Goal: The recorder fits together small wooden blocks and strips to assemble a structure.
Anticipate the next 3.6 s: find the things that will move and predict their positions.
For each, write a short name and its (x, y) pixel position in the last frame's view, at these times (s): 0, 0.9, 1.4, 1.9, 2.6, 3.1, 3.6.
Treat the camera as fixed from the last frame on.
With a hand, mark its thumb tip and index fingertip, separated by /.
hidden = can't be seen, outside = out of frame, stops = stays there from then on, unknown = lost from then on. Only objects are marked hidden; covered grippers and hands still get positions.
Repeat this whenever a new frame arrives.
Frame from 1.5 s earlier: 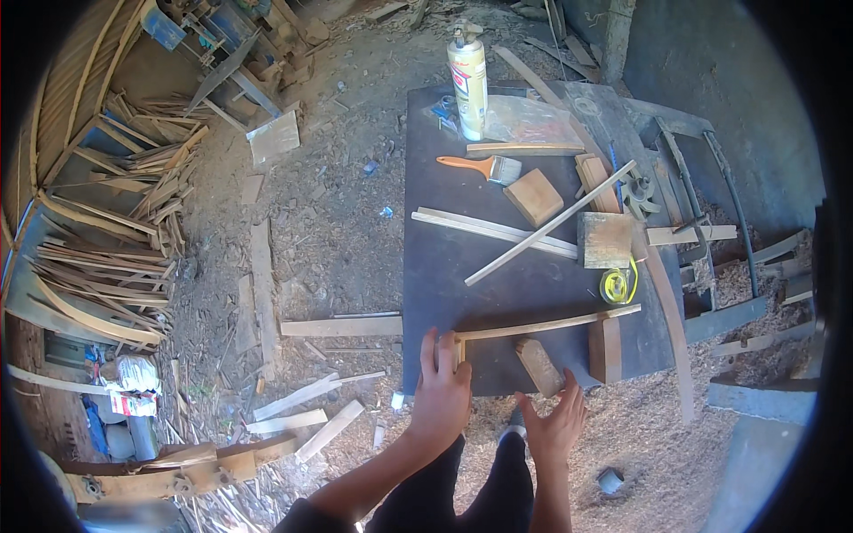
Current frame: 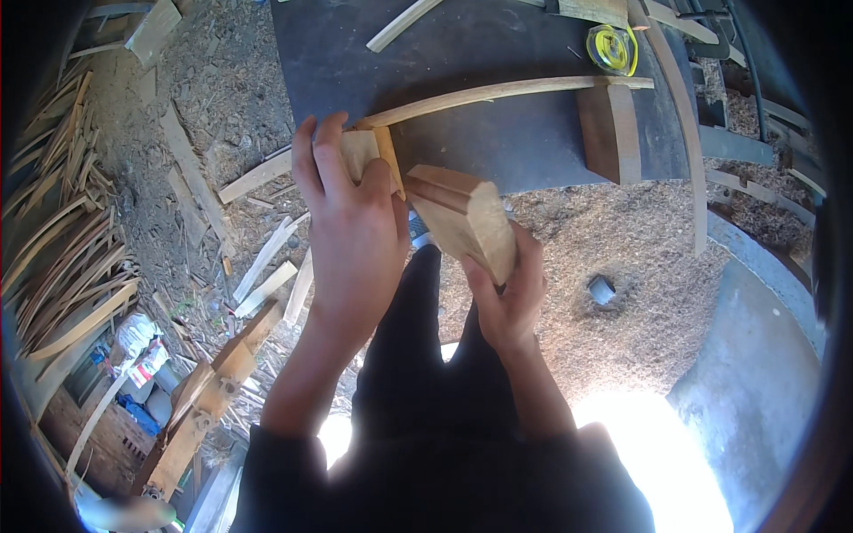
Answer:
chamfered wooden block: (462, 219) (454, 220) (456, 216) (457, 217) (467, 209) (457, 213) (517, 183)
left hand: (386, 194)/(382, 179) (383, 195)/(381, 178) (389, 195)/(385, 160) (384, 196)/(385, 160) (392, 191)/(391, 154) (393, 191)/(391, 152) (388, 196)/(389, 118)
right hand: (464, 261)/(507, 218) (454, 263)/(496, 217) (459, 257)/(500, 210) (462, 260)/(502, 207) (476, 254)/(508, 199) (472, 252)/(498, 200) (511, 220)/(551, 192)

